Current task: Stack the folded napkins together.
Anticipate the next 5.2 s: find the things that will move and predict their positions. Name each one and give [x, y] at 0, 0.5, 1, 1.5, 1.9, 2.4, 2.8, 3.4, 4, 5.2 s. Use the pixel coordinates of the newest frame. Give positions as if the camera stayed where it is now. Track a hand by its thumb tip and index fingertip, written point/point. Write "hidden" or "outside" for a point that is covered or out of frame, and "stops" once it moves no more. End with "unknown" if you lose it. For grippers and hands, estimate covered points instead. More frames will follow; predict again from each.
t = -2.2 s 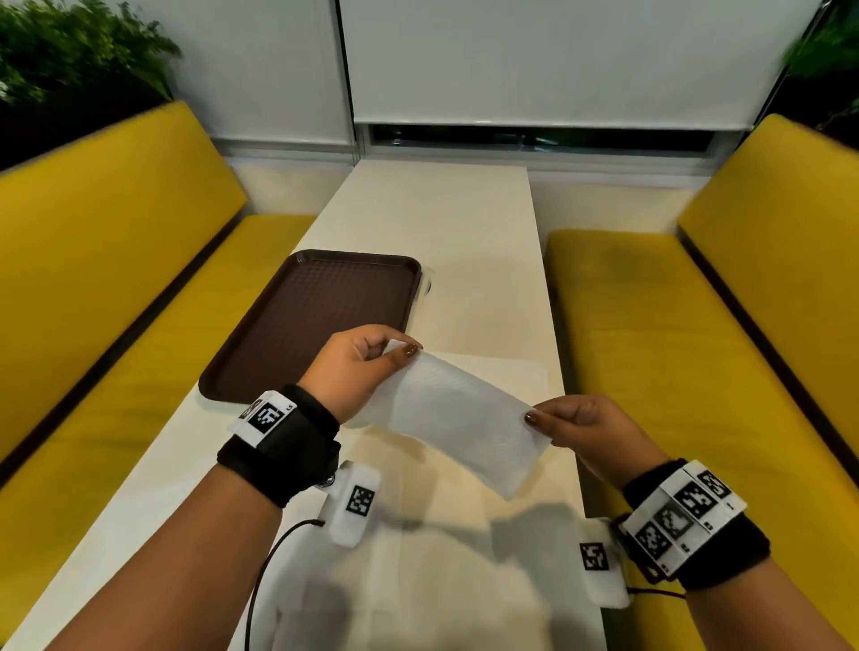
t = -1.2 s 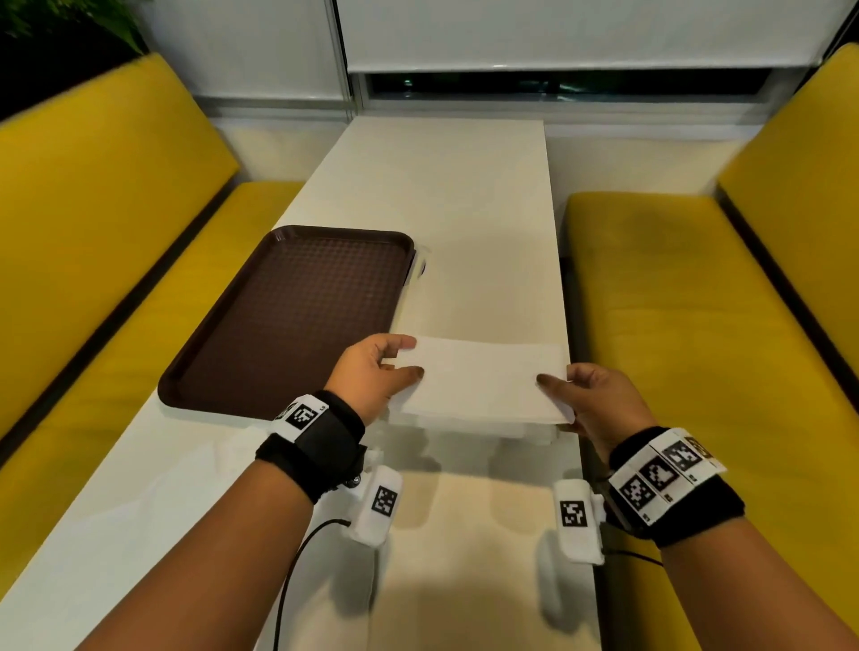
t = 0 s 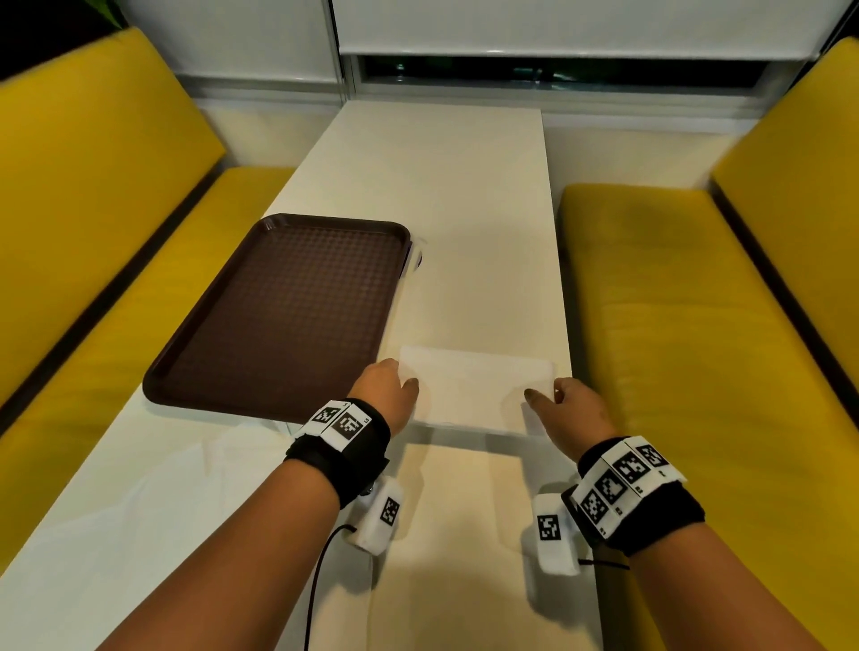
white paper napkin: hidden hidden [321, 523] [321, 523] [303, 511] [308, 490] [327, 453] [307, 433] [275, 487] [304, 321]
left hand: [409, 376]/[393, 386] [369, 390]/[352, 369] [209, 519]/[199, 497] [193, 589]/[191, 538] [194, 595]/[195, 538] [199, 585]/[197, 535] [213, 538]/[223, 597] [153, 513]/[144, 492] [26, 523]/[24, 511] outside
right hand: [527, 388]/[540, 400] [471, 403]/[508, 369] [342, 531]/[382, 489] [333, 530]/[355, 532] [287, 513]/[307, 514] [285, 486]/[302, 493] [312, 456]/[329, 465] [365, 477]/[399, 445] [282, 478]/[318, 439] [195, 268]/[241, 176]

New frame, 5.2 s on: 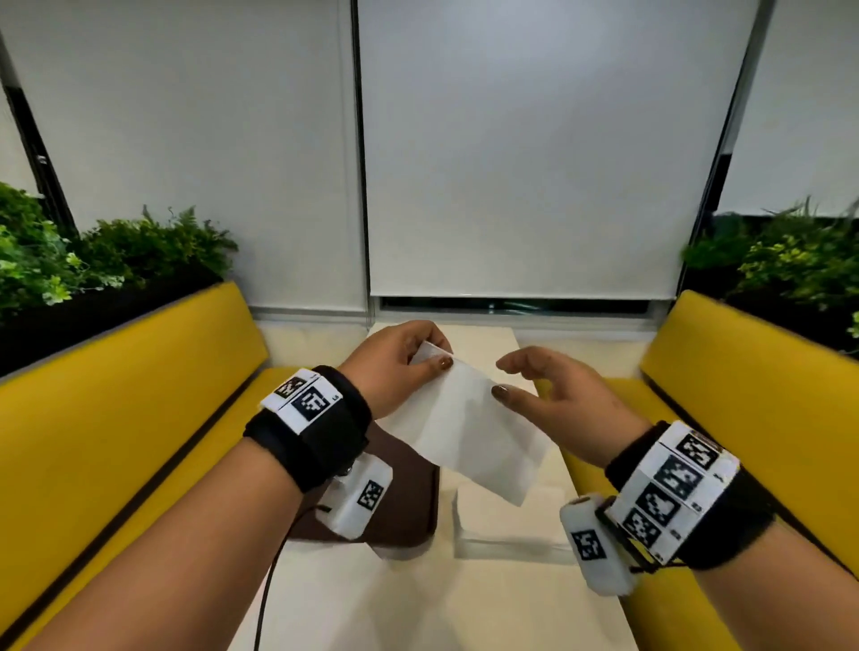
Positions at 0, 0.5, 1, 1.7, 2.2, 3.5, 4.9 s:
white paper napkin: [467, 427] [528, 433] [547, 431] [573, 434] [533, 410] [516, 510] [513, 514]
left hand: [451, 358]/[449, 358] [513, 337]/[510, 346] [509, 348]/[507, 351] [516, 407]/[492, 391] [494, 413]/[500, 402] [466, 512]/[457, 508] [315, 580]/[308, 583]
right hand: [496, 388]/[496, 369] [526, 374]/[529, 383] [562, 393]/[563, 401] [575, 390]/[577, 394] [569, 410]/[560, 416] [560, 517]/[572, 519] [417, 604]/[421, 592]

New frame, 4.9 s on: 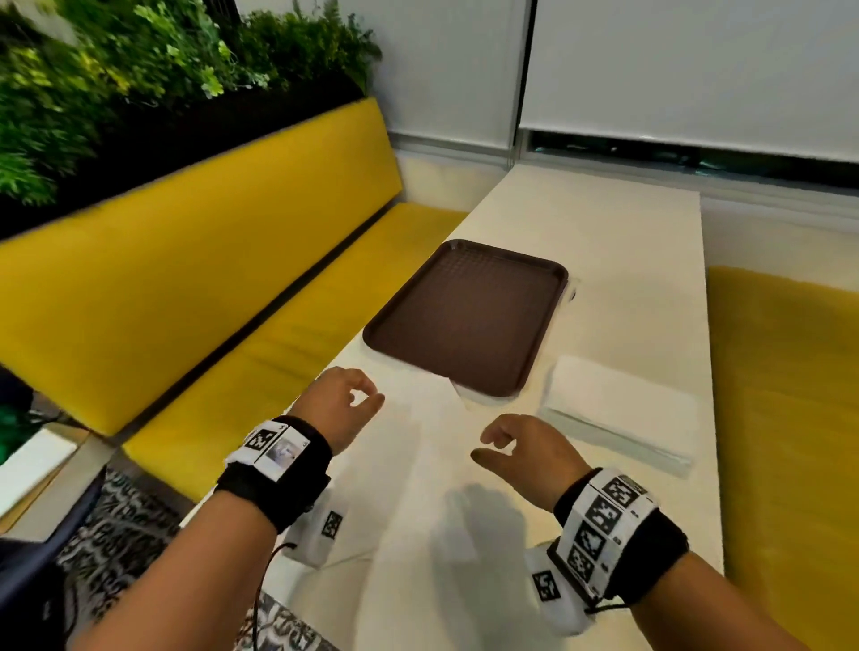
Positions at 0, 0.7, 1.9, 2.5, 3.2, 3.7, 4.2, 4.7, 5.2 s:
white paper napkin: [416, 456] [416, 456] [427, 401] [500, 422] [494, 456] [502, 477] [515, 430] [589, 420] [626, 376]
left hand: [383, 394]/[376, 394] [330, 495]/[331, 454] [320, 400]/[336, 382] [425, 401]/[446, 392] [466, 406]/[487, 409] [483, 407]/[490, 379] [496, 350]/[499, 353] [551, 340]/[550, 349] [569, 348]/[562, 351]
right hand: [473, 448]/[481, 440] [384, 483]/[423, 461] [403, 361]/[413, 363] [512, 392]/[526, 391] [557, 401]/[584, 373] [498, 423]/[503, 431] [570, 441]/[566, 449] [667, 440]/[655, 424] [685, 384]/[687, 390]

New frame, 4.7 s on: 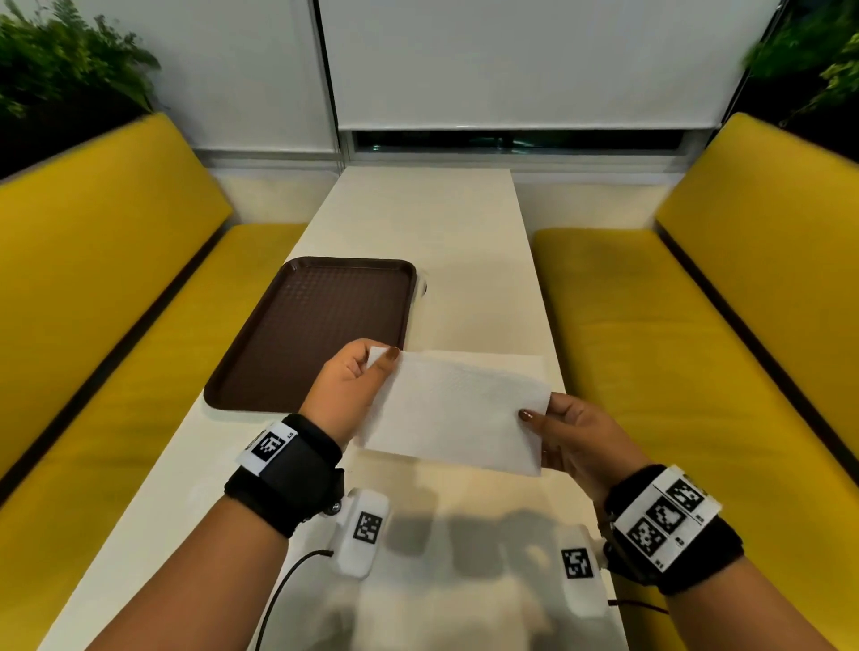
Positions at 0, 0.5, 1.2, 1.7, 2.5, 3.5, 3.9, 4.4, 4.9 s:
white paper napkin: [456, 413] [485, 354] [483, 376] stops
white paper napkin: hidden hidden hidden hidden hidden [303, 542] [303, 542] [337, 510] [367, 492]
left hand: [396, 351]/[399, 359] [426, 346]/[421, 350] [430, 386]/[414, 365] [466, 382]/[458, 355] [417, 370]/[400, 352] [269, 562]/[255, 527] [268, 572]/[256, 527] [274, 494]/[250, 445] [313, 450]/[321, 447]
right hand: [520, 412]/[510, 398] [530, 349]/[534, 352] [525, 375]/[544, 360] [480, 389]/[487, 360] [464, 391]/[492, 349] [370, 538]/[409, 515] [377, 541]/[397, 518] [374, 480]/[386, 466] [399, 462]/[400, 453]

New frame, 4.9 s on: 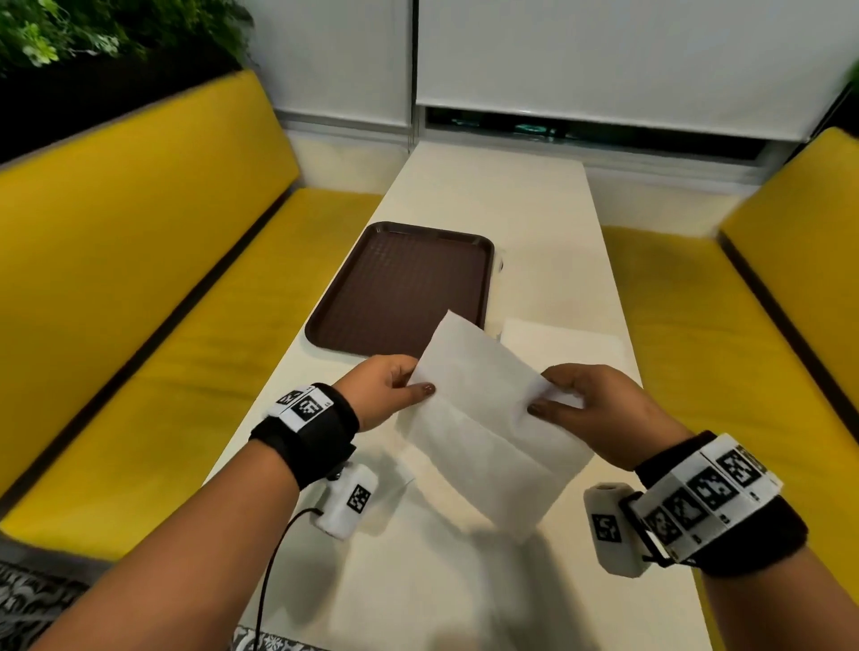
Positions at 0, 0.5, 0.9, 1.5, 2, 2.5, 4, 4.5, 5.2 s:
white paper napkin: [491, 424] [478, 386] [456, 414] [491, 421] [577, 366] [591, 329] [565, 352] stops
white paper napkin: hidden hidden hidden hidden hidden hidden hidden [377, 437] [368, 416]
left hand: [434, 385]/[437, 385] [415, 335]/[433, 334] [458, 353]/[450, 351] [480, 344]/[474, 353] [532, 336]/[526, 325] [530, 311]/[521, 327] [451, 346]/[446, 353] [333, 425]/[321, 405] [325, 407]/[301, 373]
right hand: [526, 400]/[523, 395] [550, 383]/[542, 382] [499, 357]/[491, 366] [505, 384]/[519, 403] [617, 366]/[616, 384] [646, 346]/[644, 352] [538, 354]/[552, 353] [416, 429]/[450, 401] [409, 408]/[411, 406]

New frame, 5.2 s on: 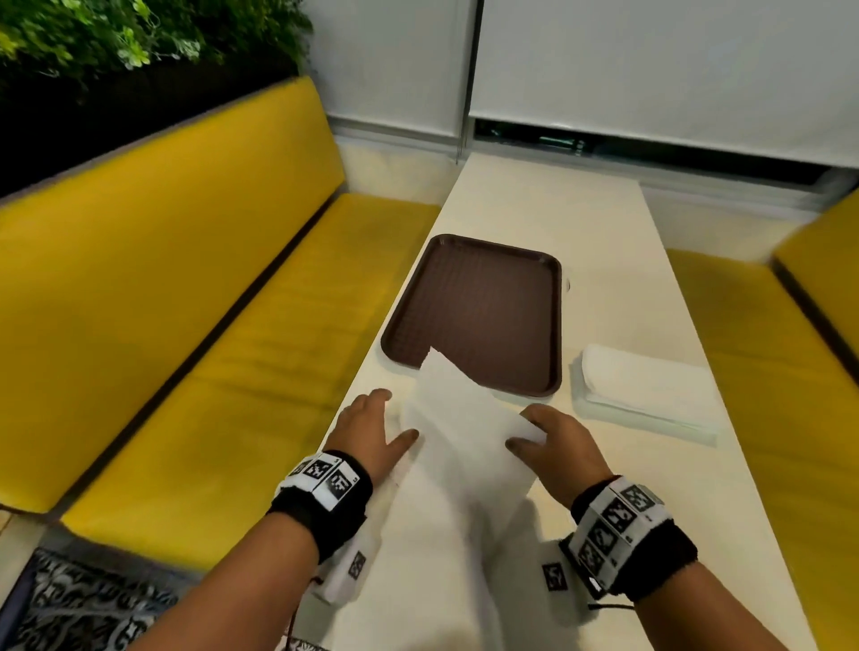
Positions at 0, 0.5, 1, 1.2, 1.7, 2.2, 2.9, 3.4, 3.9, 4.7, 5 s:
white paper napkin: [467, 443] [518, 415] [534, 412] [546, 418] [622, 422] [661, 437] [704, 462] [688, 393] [665, 365] [646, 386] [646, 386]
left hand: [417, 428]/[388, 390] [451, 393]/[463, 382] [477, 361]/[486, 359] [492, 361]/[496, 355] [547, 367]/[526, 352] [648, 399]/[660, 417] [698, 429]/[687, 439] [648, 364]/[636, 355] [618, 352]/[609, 331] [599, 363]/[577, 354] [598, 367]/[572, 362]
right hand: [510, 437]/[512, 435] [596, 405]/[596, 399] [618, 411]/[607, 392] [622, 425]/[623, 389] [695, 415]/[705, 418] [696, 464]/[691, 462] [726, 428]/[739, 433] [763, 380]/[759, 386] [732, 376]/[729, 377] [708, 384]/[725, 374] [695, 391]/[703, 406]

